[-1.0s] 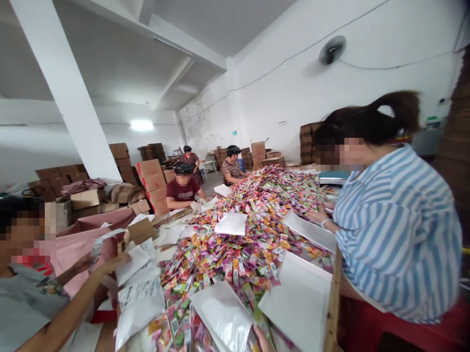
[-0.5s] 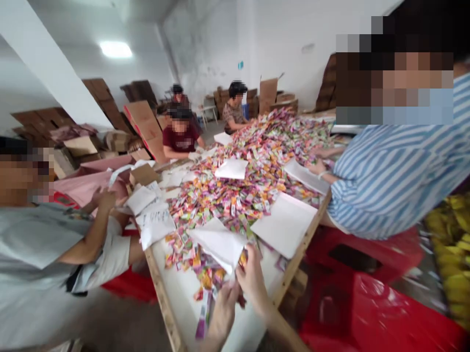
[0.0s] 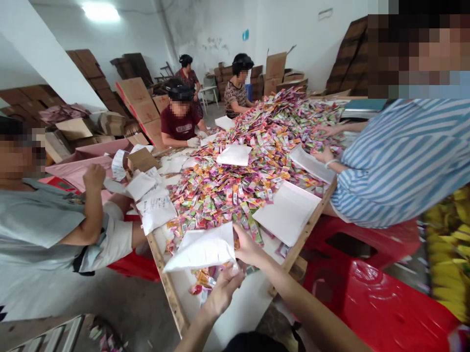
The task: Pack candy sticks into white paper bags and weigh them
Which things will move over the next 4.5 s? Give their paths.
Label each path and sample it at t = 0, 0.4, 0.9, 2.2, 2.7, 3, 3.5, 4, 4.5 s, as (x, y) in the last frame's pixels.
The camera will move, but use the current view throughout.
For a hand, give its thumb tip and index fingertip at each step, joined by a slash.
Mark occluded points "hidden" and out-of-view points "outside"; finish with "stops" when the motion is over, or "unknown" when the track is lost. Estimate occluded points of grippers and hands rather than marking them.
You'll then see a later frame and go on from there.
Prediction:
white paper bag: (206, 250) (224, 246) (201, 234) (204, 248) (220, 259) (227, 264) (234, 269) (227, 276) (223, 271)
left hand: (243, 270)/(245, 282) (237, 257)/(241, 281) (186, 238)/(181, 256) unknown
right hand: (232, 247)/(225, 223) (234, 240)/(229, 227) (216, 226)/(204, 224) (214, 203)/(225, 198) (267, 244)/(256, 235) (258, 238)/(255, 231) (253, 263)/(251, 238) (260, 247)/(256, 242) (225, 248)/(215, 241)

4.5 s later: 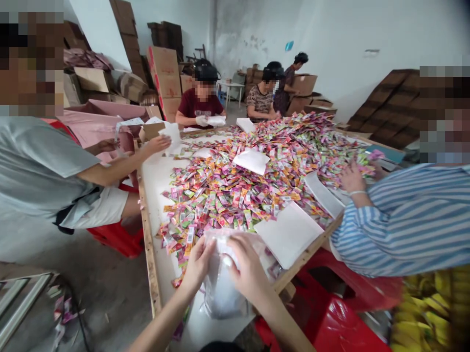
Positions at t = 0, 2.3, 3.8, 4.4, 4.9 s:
white paper bag: (223, 280) (220, 306) (229, 138) (226, 145) (226, 145)
left hand: (215, 240)/(219, 237) (212, 273)/(208, 270) (224, 150)/(221, 150) (217, 210)/(216, 208) (237, 212)/(233, 209)
right hand: (232, 256)/(225, 246) (240, 268)/(234, 272) (268, 268)/(261, 258) (248, 228)/(246, 222) (240, 231)/(240, 221)

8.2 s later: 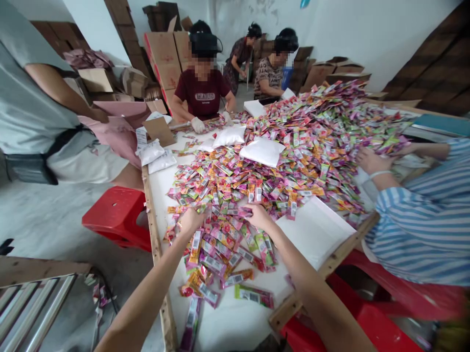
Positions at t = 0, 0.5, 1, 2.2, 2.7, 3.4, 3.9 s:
handful of colorful candy sticks: (201, 209) (186, 218) (166, 230) (186, 218) (188, 213) (174, 210) (195, 236)
handful of colorful candy sticks: (245, 211) (241, 231) (274, 217) (262, 226) (236, 212) (259, 202) hidden
right hand: (246, 214)/(241, 209) (236, 235)/(237, 226) (259, 221)/(258, 214) (249, 236)/(251, 229) (236, 220)/(237, 215) (248, 209)/(249, 201) unknown

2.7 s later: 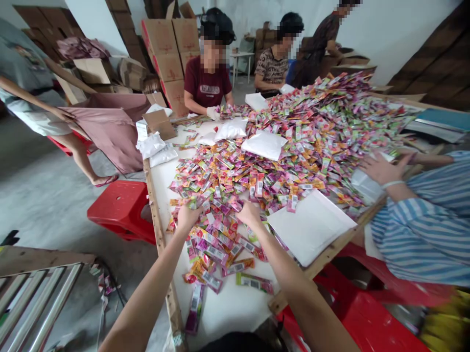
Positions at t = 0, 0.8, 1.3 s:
handful of colorful candy sticks: (191, 206) (178, 203) (199, 226)
handful of colorful candy sticks: (238, 205) (261, 195) hidden
left hand: (203, 208)/(197, 204) (196, 203)/(190, 199) (214, 225)/(209, 220)
right hand: (238, 213)/(239, 208) (250, 202)/(251, 195) unknown

